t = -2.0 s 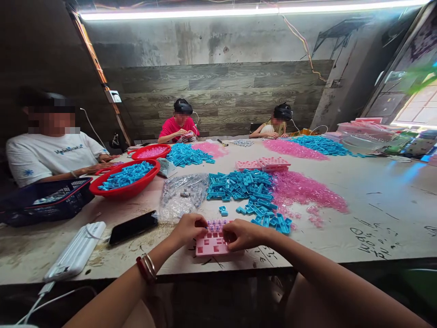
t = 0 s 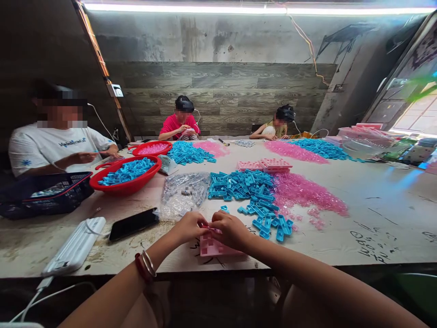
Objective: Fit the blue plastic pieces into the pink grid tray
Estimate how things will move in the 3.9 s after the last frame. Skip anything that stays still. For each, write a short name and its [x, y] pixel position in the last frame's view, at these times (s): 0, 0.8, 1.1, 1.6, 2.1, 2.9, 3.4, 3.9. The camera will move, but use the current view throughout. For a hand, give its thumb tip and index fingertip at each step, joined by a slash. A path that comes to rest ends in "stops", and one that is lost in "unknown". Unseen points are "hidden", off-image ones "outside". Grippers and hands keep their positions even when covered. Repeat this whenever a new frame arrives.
pink grid tray: [222, 242] [223, 244] [223, 245] [222, 245] [223, 242] [226, 238] [222, 231] [221, 231]
left hand: [208, 230]/[209, 230] [209, 230]/[208, 234] [207, 231]/[204, 236] [207, 232]/[207, 231] [214, 226]/[209, 223] [220, 226]/[212, 222] [213, 226]/[210, 214] [182, 201]/[185, 200]
right hand: [211, 232]/[211, 232] [209, 231]/[214, 234] [210, 231]/[216, 232] [215, 232]/[211, 230] [220, 231]/[218, 223] [215, 229]/[222, 220] [238, 201]/[240, 194] [294, 209]/[286, 202]

